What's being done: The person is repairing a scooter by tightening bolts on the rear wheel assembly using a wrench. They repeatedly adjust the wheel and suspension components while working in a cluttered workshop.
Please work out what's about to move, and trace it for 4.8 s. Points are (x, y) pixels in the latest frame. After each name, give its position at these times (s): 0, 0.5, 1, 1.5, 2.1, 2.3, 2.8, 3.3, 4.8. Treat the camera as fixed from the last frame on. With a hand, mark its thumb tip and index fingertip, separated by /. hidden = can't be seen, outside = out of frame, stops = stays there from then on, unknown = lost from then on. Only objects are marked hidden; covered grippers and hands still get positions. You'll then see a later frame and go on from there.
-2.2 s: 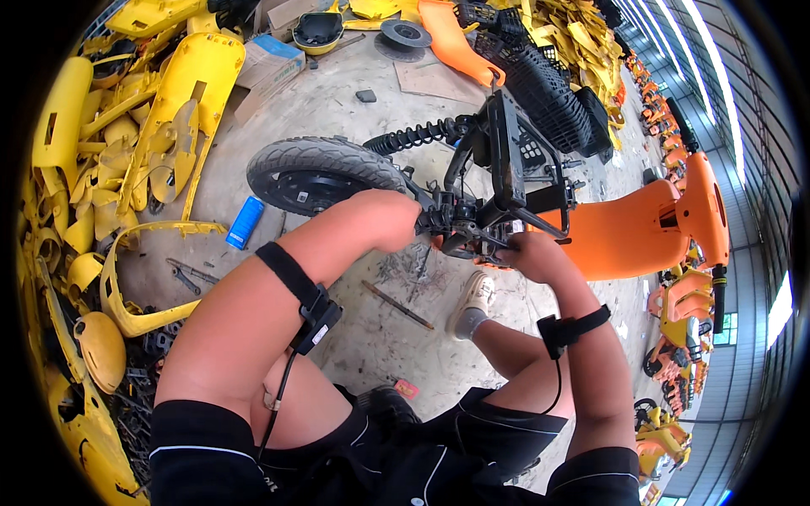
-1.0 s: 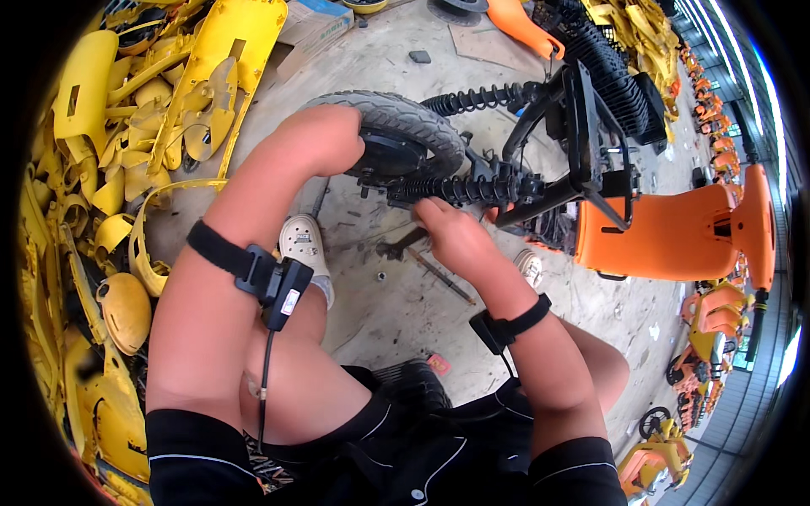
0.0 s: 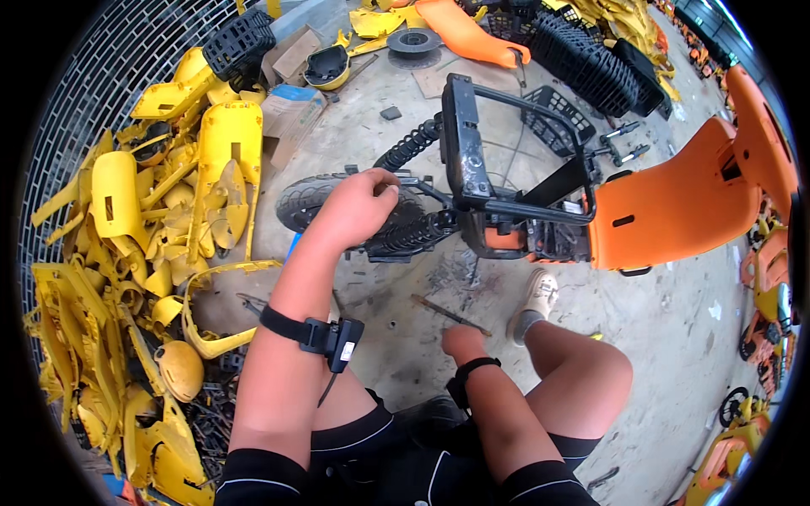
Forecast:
black adjustable wrench: (484, 334) (517, 276) (485, 265) (502, 275) (482, 270) (477, 270) (461, 262) (471, 253) (502, 249)
left hand: (393, 190)/(393, 184) (451, 205)/(456, 210) (453, 205)/(454, 210) (459, 203)/(458, 207) (458, 206)/(457, 210) (459, 205)/(458, 209) (465, 208)/(454, 210) (464, 205)/(451, 207) (462, 207)/(459, 210)
right hand: (447, 340)/(449, 340) (536, 301)/(529, 285) (503, 280)/(500, 267) (496, 288)/(499, 278) (475, 279)/(473, 271) (464, 273)/(461, 264) (456, 261)/(453, 257) (464, 255)/(458, 242) (506, 261)/(518, 253)

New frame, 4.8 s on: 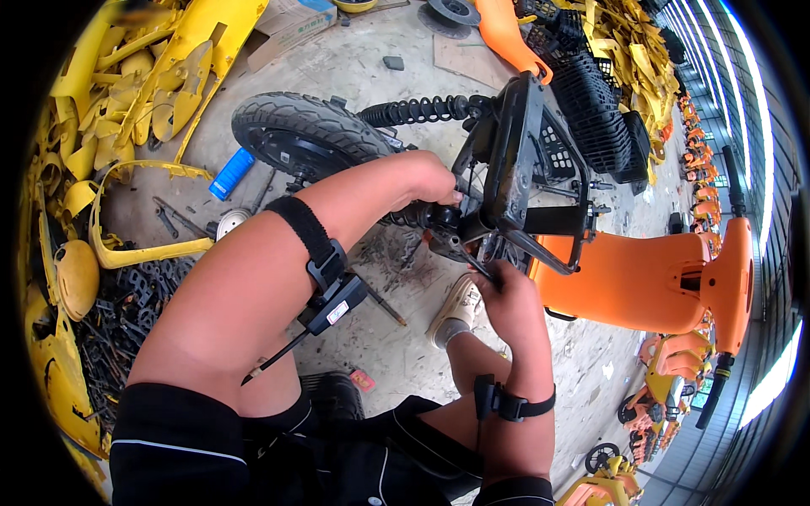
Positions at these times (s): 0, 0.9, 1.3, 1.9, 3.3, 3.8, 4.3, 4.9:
black adjustable wrench: (476, 263) (482, 251) (476, 254) (514, 305) (384, 295) (373, 287) (378, 294) (381, 294)
left hand: (452, 202)/(444, 201) (461, 208)/(449, 204) (467, 209)/(441, 197) (464, 208)/(446, 200) (426, 194)/(430, 197) (422, 188)/(425, 193) stops
right hand: (477, 277)/(489, 273) (512, 265)/(519, 275) (502, 267)/(517, 271) (505, 325)/(499, 310) (384, 275)/(378, 276) (373, 264)/(368, 266) (410, 251)/(378, 267) (416, 244)/(377, 268)

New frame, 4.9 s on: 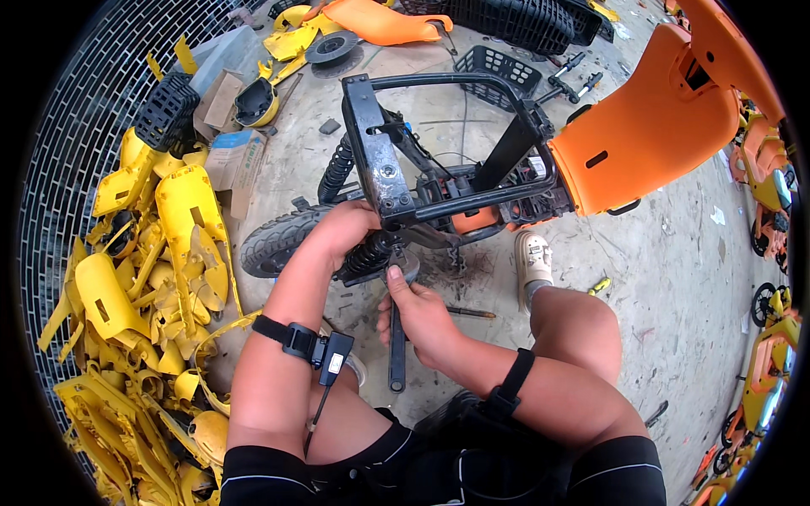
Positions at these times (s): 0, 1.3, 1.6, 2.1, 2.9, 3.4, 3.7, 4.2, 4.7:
right hand: (394, 267)/(386, 304) (394, 273)/(381, 304) (395, 274)/(381, 303) (395, 274)/(381, 301) (387, 263)/(379, 297) (387, 262)/(378, 299) (387, 265)/(375, 295) (387, 260)/(382, 278) (386, 263)/(392, 271)

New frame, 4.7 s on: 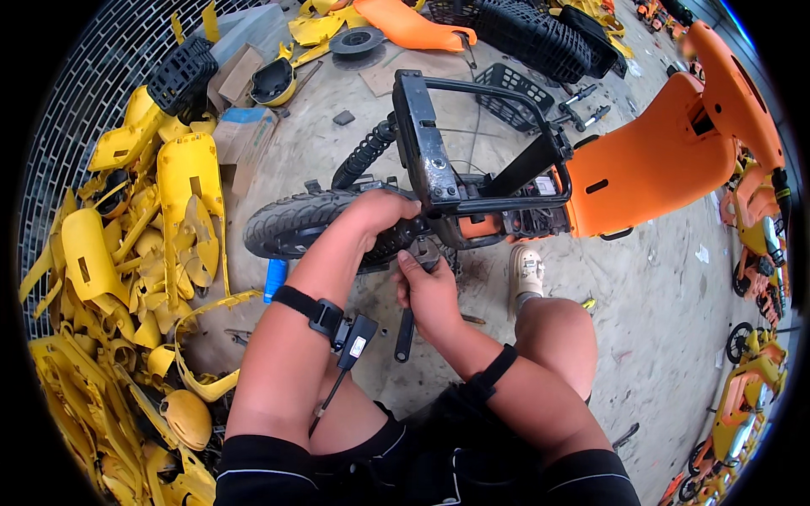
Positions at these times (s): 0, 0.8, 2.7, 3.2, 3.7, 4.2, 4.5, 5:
black adjustable wrench: (413, 301) (428, 253) (416, 311) (406, 304) stops
right hand: (404, 253)/(407, 263) (424, 262)/(438, 253) (418, 262)/(401, 264) (414, 253)/(396, 258) (414, 245)/(399, 260) (414, 245)/(401, 258) (414, 248)/(402, 256) (404, 249)/(398, 259)

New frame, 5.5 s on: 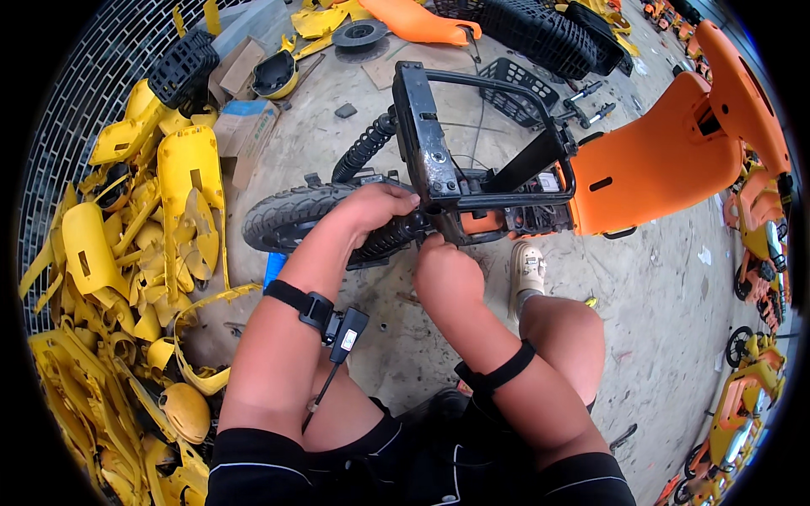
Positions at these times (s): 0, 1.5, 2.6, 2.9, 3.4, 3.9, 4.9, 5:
black adjustable wrench: (423, 242) (413, 307) (421, 241) (421, 242) (421, 316) (406, 308) (412, 303) (412, 302)
right hand: (428, 254)/(437, 257) (414, 243)/(401, 256) (434, 256)/(439, 250) (436, 257)/(440, 251) (401, 267)/(407, 271) (413, 244)/(401, 254) (407, 245)/(404, 253) (405, 246)/(404, 253)

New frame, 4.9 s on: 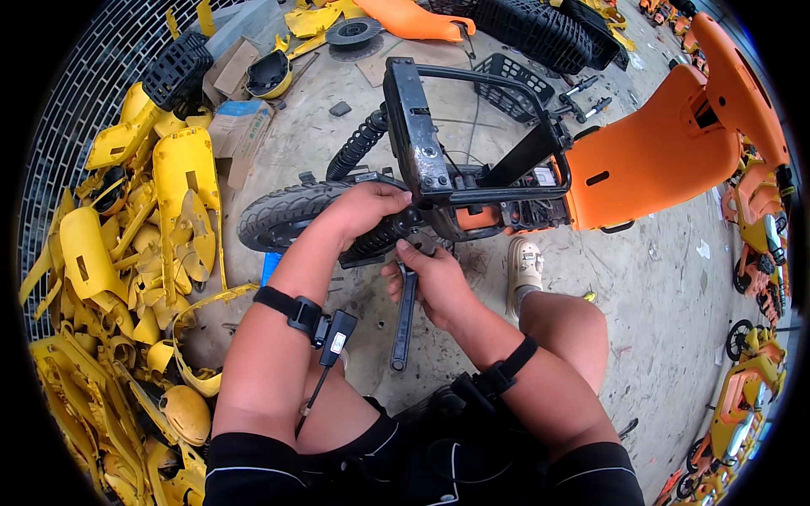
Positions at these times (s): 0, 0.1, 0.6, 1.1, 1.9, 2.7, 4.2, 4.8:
black adjustable wrench: (408, 301) (407, 299) (422, 300) (411, 298) (399, 298) (409, 297) (424, 240) (426, 243)
left hand: (408, 198)/(408, 206) (409, 197)/(408, 206) (410, 197)/(408, 205) (413, 198)/(409, 206) (414, 197)/(411, 208) (414, 195)/(412, 205) (415, 194)/(414, 201) (399, 254)/(402, 205)
right hand: (401, 242)/(398, 250) (399, 243)/(398, 251) (401, 246)/(406, 253) (399, 246)/(407, 252) (400, 243)/(402, 252) (407, 238)/(405, 248) (417, 250)/(438, 241) (436, 261)/(446, 244)

